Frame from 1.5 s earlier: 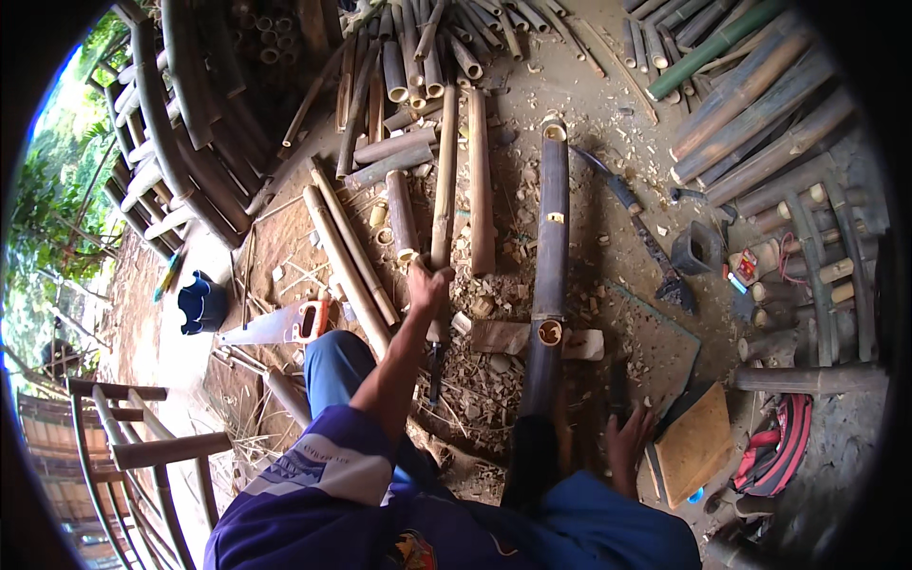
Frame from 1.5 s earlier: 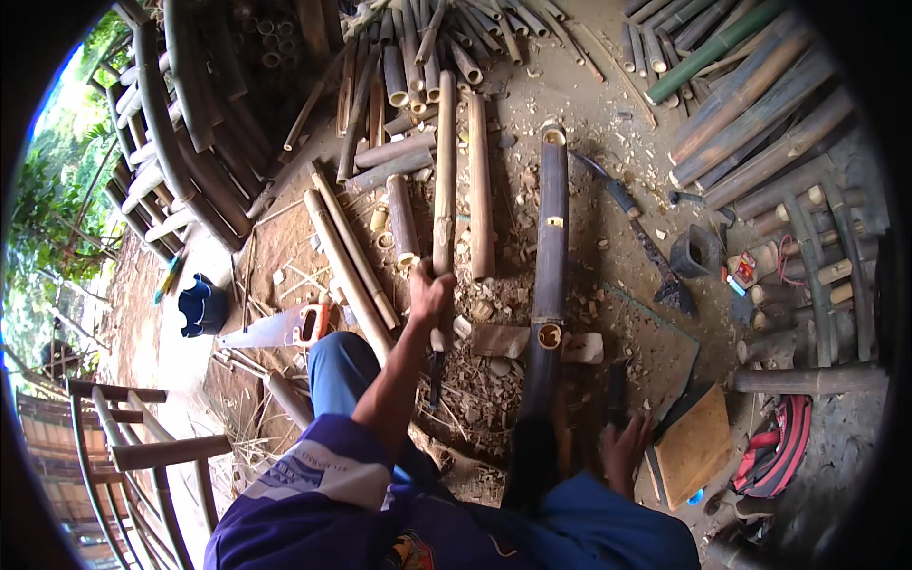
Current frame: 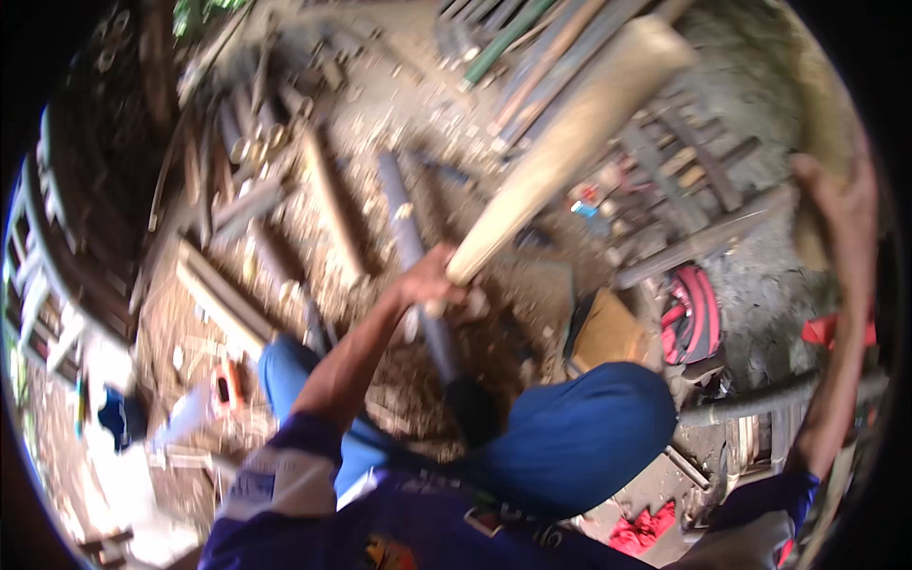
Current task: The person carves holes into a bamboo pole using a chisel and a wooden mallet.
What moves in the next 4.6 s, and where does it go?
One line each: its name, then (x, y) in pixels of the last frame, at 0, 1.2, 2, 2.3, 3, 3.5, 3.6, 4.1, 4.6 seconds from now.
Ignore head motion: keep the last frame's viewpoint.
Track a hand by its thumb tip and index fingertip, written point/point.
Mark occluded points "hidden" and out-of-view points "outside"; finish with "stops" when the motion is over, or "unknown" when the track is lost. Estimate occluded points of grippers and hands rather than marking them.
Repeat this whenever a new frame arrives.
dark bamboo pole with carved holes: (420, 271) (420, 271) (420, 271) (420, 271) (420, 271) (420, 271) (420, 271) (411, 250) (422, 252)
slim pale bamboo stick: (534, 185) (503, 143) (423, 108) (343, 252) (327, 235) stops
frayed wooden club mallet: hidden (719, 133) (505, 346) (505, 346) (523, 245) (509, 257) stops
left hand: (481, 303)/(496, 283) (479, 282)/(473, 249) (464, 194)/(442, 174) (383, 284)/(374, 285) (397, 315)/(381, 303) (437, 402)/(461, 412) (447, 414)/(473, 426) (473, 363)/(477, 370) (441, 357)/(427, 355)

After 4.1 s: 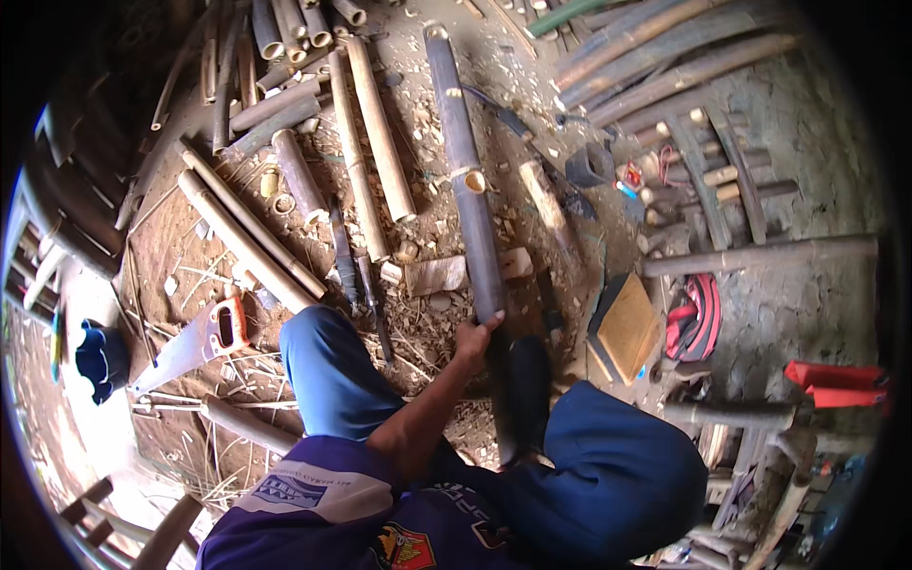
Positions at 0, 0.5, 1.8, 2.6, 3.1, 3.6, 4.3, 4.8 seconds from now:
dark bamboo pole with carved holes: (470, 192) (497, 244) stops
frayed wooden club mallet: (550, 214) (550, 214) (533, 273) (526, 321) (524, 321) (590, 269) (625, 80) (680, 159)
wooden-handled chisel: (375, 305) (375, 305) (448, 228) (538, 185) (525, 198) (540, 221) (523, 194) (536, 211)
left hand: (499, 319)/(496, 324) (466, 307)/(448, 301) (419, 206)/(417, 213) (531, 174)/(524, 180) (533, 182)/(518, 200) (548, 217)/(536, 221) (529, 178)/(514, 192) (534, 194)/(527, 202)
right hand: (547, 455)/(550, 451) (549, 374)/(550, 366) (530, 313)/(547, 278) (530, 377)/(548, 341) (530, 379)/(549, 342) (599, 330)/(602, 286) (609, 125)/(600, 61) (669, 189)/(691, 112)

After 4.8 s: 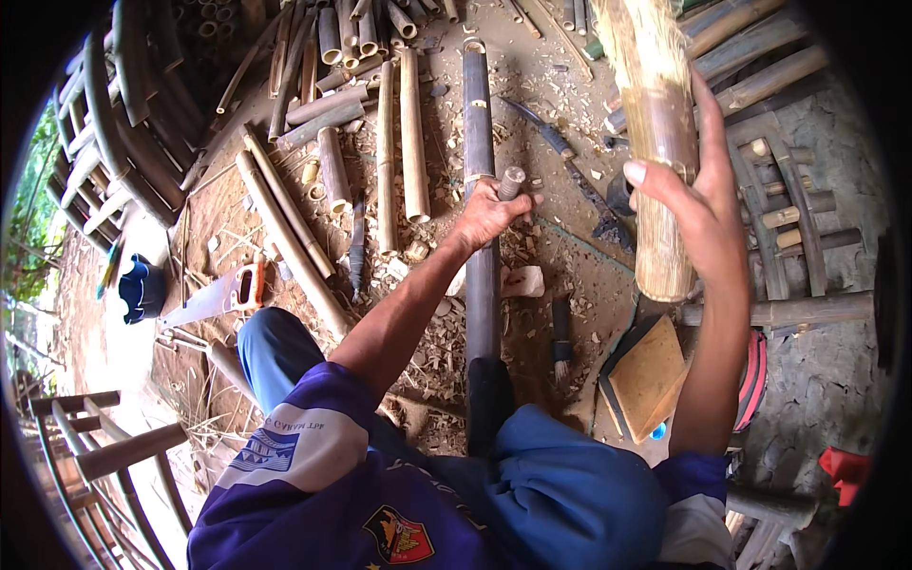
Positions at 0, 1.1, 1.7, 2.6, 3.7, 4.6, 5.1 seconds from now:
frayed wooden club mallet: (658, 128) (577, 124) (650, 170) (630, 308) (745, 347) (750, 431) (635, 266)
wooden-handled chisel: (502, 202) (508, 189) (525, 205) (516, 308) (514, 313) (527, 269) (535, 279)
left hand: (538, 200)/(533, 209) (543, 198)/(540, 202) (558, 212)/(545, 225) (521, 326)/(542, 313) (526, 336)/(524, 323) (549, 285)/(546, 274) (553, 291)/(551, 276)
right hand: (640, 164)/(671, 71) (565, 161)/(585, 65) (631, 193)/(664, 108) (600, 362)/(628, 324) (677, 411)/(710, 358) (664, 388)/(703, 347) (564, 351)/(623, 314)

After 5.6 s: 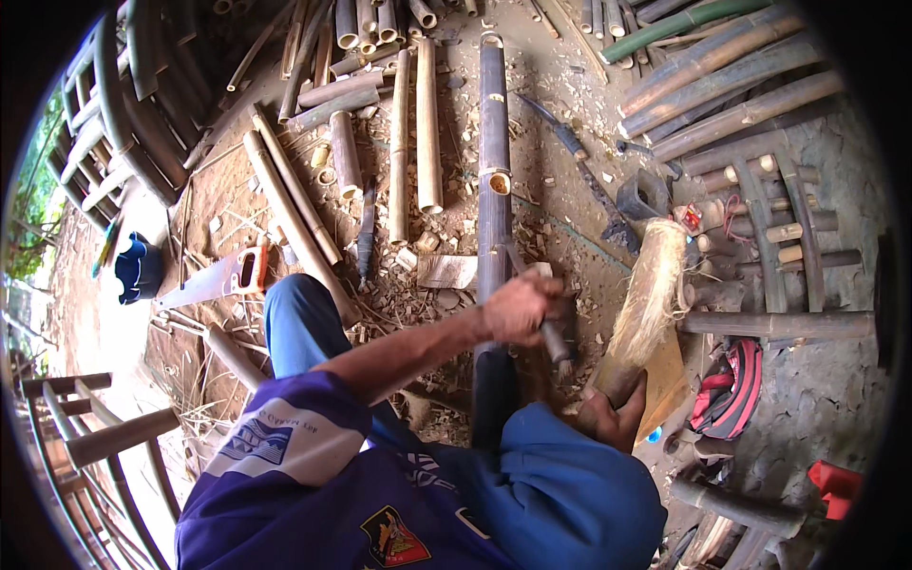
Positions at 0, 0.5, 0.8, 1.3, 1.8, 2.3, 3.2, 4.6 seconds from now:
frayed wooden club mallet: (641, 321) (630, 323) (636, 329) (586, 260) (649, 328) (649, 331) (671, 302) (679, 256)
wooden-handled chisel: (539, 311) (527, 319) (531, 318) (530, 263) (528, 327) (533, 318) (538, 190) (505, 195)
left hand: (547, 325)/(557, 314) (528, 349)/(544, 330) (540, 338)/(548, 319) (553, 267)/(554, 260) (534, 356)/(547, 338) (538, 344)/(547, 327) (555, 200)/(557, 205) (554, 237)/(551, 239)
right hand: (593, 392)/(636, 362) (584, 400)/(622, 363) (595, 408)/(632, 371) (561, 351)/(616, 307) (603, 392)/(641, 365) (608, 402)/(640, 376) (619, 355)/(649, 330) (655, 318)/(674, 285)

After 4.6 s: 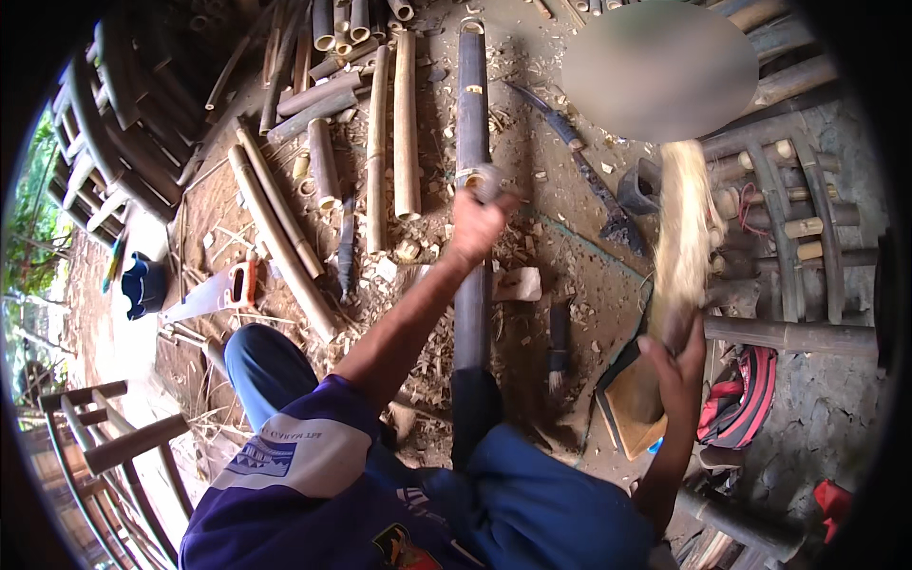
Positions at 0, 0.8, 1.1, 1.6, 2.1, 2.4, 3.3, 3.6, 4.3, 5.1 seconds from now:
frayed wooden club mallet: (680, 271) (648, 310) (785, 342) (709, 248) (677, 231) (718, 240) (710, 226) (551, 222) hidden hidden
wooden-handled chisel: (484, 202) (498, 204) (522, 237) (492, 179) (491, 199) (499, 218) (495, 204) (509, 250) (393, 291) (433, 286)
left hand: (538, 248)/(536, 249) (534, 207)/(518, 221) (543, 249)/(540, 245) (528, 168)/(513, 189) (524, 203)/(515, 215) (530, 228)/(527, 227) (533, 214)/(525, 214) (521, 248)/(520, 236) (415, 300)/(427, 262) (447, 310)/(443, 273)
right hand: (647, 343)/(674, 303) (620, 369)/(650, 329) (715, 359)/(750, 300) (657, 322)/(692, 271) (639, 321)/(668, 260) (626, 250)/(646, 202) (629, 315)/(673, 255) (545, 320)/(586, 262) (531, 429)/(561, 408) (502, 504)/(535, 498)

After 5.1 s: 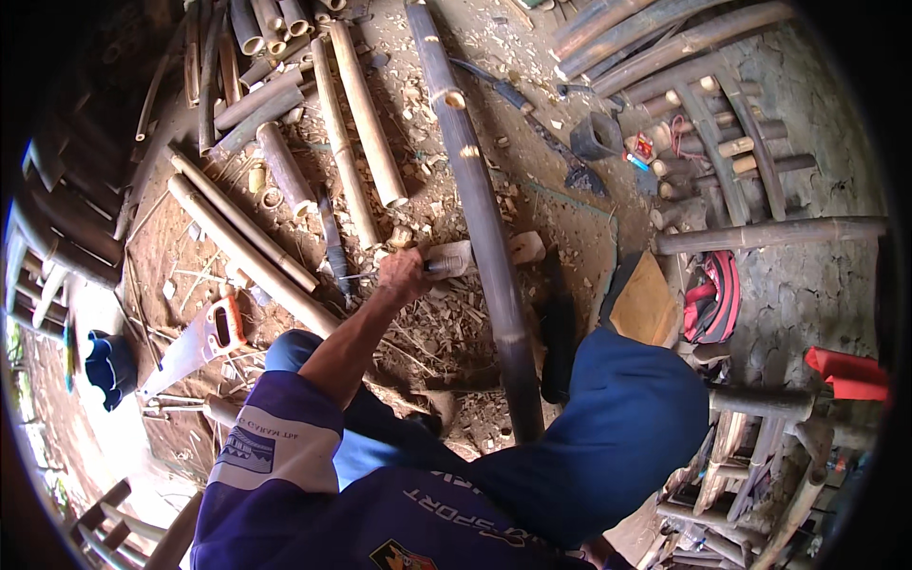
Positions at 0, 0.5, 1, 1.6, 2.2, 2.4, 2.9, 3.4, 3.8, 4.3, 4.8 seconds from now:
frayed wooden club mallet: hidden hidden hidden hidden (536, 318) (566, 314) (549, 324) (548, 325) (563, 309) (538, 143) (567, 108)
wooden-handled chisel: (422, 266) (406, 215) (356, 223) (382, 230) (485, 169) (511, 179) (501, 192) (502, 193) (506, 207) (501, 192) (511, 186)
left hand: (445, 286)/(427, 252) (432, 228)/(415, 215) (347, 198)/(360, 194) (383, 201)/(388, 208) (515, 156)/(516, 160) (536, 178)/(539, 180) (539, 183)/(534, 188) (534, 185)/(534, 198) (533, 205)/(533, 214) (522, 185)/(523, 190) (545, 191)/(538, 199)
right hand: (555, 447)/(577, 431) (573, 402)/(593, 383) (603, 403)/(623, 383) (551, 364)/(562, 345) (554, 364)/(567, 343) (565, 359)/(571, 342) (570, 384)/(579, 355) (602, 415)/(615, 387) (586, 378)/(586, 339) (622, 231)/(609, 154) (606, 168)/(598, 98)

